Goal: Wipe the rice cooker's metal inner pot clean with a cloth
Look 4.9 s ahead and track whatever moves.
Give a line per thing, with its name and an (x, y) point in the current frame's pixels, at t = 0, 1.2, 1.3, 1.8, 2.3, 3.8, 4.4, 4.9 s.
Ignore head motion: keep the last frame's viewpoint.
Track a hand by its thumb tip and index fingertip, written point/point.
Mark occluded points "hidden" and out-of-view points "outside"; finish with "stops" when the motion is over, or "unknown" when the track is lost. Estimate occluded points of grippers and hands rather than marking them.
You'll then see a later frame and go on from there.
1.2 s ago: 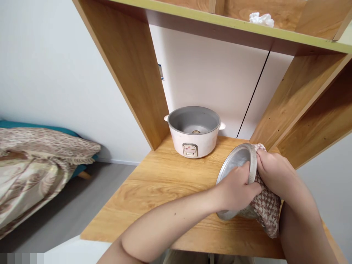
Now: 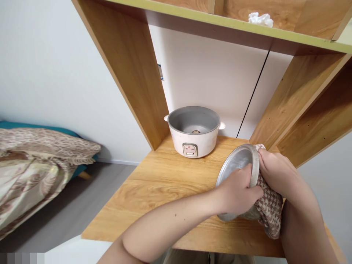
right hand: (258, 159)/(262, 166) (255, 152)/(259, 164) (255, 151)/(258, 163) (259, 165)/(260, 171) (256, 153)/(259, 164) (257, 155)/(260, 165) (256, 155)/(258, 165) (257, 159)/(258, 167)

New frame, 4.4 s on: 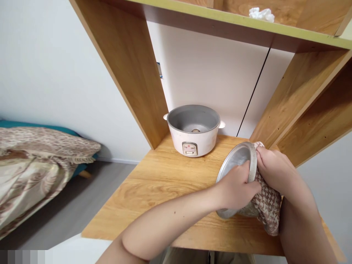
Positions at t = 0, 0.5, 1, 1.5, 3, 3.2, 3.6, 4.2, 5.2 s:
left hand: (257, 184)/(262, 175) (257, 184)/(263, 172) (257, 185)/(262, 174) (257, 185)/(262, 173) (259, 186)/(263, 175) (257, 185)/(262, 173) (258, 184)/(263, 174) (260, 187)/(264, 174) (267, 175)/(264, 173)
right hand: (256, 154)/(258, 164) (257, 158)/(258, 166) (257, 157)/(258, 165) (256, 155)/(258, 165) (259, 159)/(258, 166) (256, 155)/(259, 163) (258, 162)/(257, 167) (259, 157)/(259, 163) (261, 168)/(261, 171)

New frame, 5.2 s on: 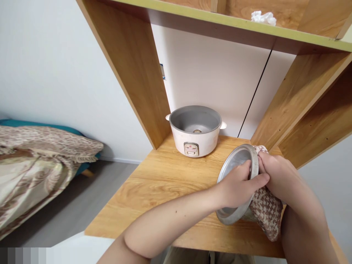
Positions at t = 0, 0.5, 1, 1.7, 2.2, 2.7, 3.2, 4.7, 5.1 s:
left hand: (268, 175)/(265, 174) (264, 171)/(268, 173) (266, 177)/(271, 170) (265, 182)/(266, 177) (260, 183)/(261, 179) (259, 183)/(261, 178) (259, 181)/(263, 175) (260, 184)/(261, 179) (258, 183)/(260, 178)
right hand: (263, 169)/(263, 171) (264, 168)/(262, 171) (261, 163)/(261, 168) (263, 165)/(264, 171) (258, 151)/(261, 162) (258, 151)/(260, 163) (259, 158)/(261, 167) (259, 153)/(260, 164) (259, 154)/(262, 166)

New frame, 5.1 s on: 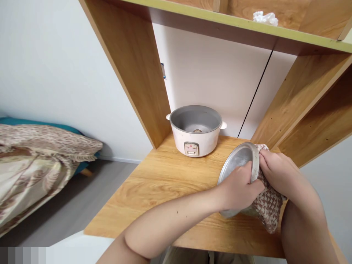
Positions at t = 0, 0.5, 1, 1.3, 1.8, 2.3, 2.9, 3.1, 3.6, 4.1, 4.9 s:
right hand: (260, 154)/(263, 166) (259, 149)/(260, 161) (261, 159)/(266, 170) (261, 156)/(264, 167) (259, 150)/(260, 162) (259, 152)/(260, 164) (259, 152)/(260, 164) (259, 155)/(260, 165) (258, 147)/(257, 159) (258, 153)/(260, 163) (260, 157)/(261, 165)

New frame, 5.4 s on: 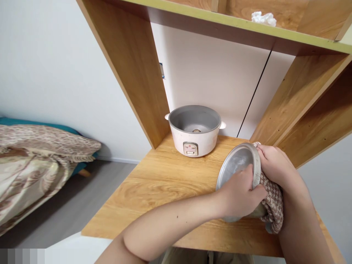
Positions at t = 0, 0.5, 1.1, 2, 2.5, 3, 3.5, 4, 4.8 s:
metal inner pot: (241, 182) (241, 182) (241, 182) (241, 182) (241, 182) (243, 183) (242, 183) (240, 187) (241, 189)
brown and white checked cloth: (273, 197) (269, 201) (273, 200) (272, 200) (271, 199) (275, 200) (274, 201) (270, 203) (276, 206)
left hand: (262, 187)/(264, 177) (260, 182)/(264, 175) (262, 184)/(264, 177) (262, 183)/(264, 176) (261, 183)/(264, 175) (266, 190)/(266, 181) (270, 187)/(270, 179) (265, 179)/(267, 172) (268, 197)/(272, 180)
right hand: (257, 147)/(258, 160) (258, 156)/(258, 164) (258, 150)/(258, 162) (258, 151)/(258, 162) (258, 151)/(258, 163) (257, 154)/(260, 164) (258, 152)/(259, 164) (256, 155)/(259, 166) (255, 155)/(258, 167)

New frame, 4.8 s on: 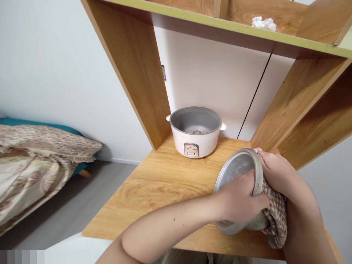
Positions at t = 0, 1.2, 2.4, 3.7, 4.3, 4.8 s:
left hand: (268, 198)/(272, 182) (262, 195)/(269, 187) (268, 198)/(266, 193) (263, 192)/(265, 186) (262, 191)/(262, 187) (265, 194)/(266, 188)

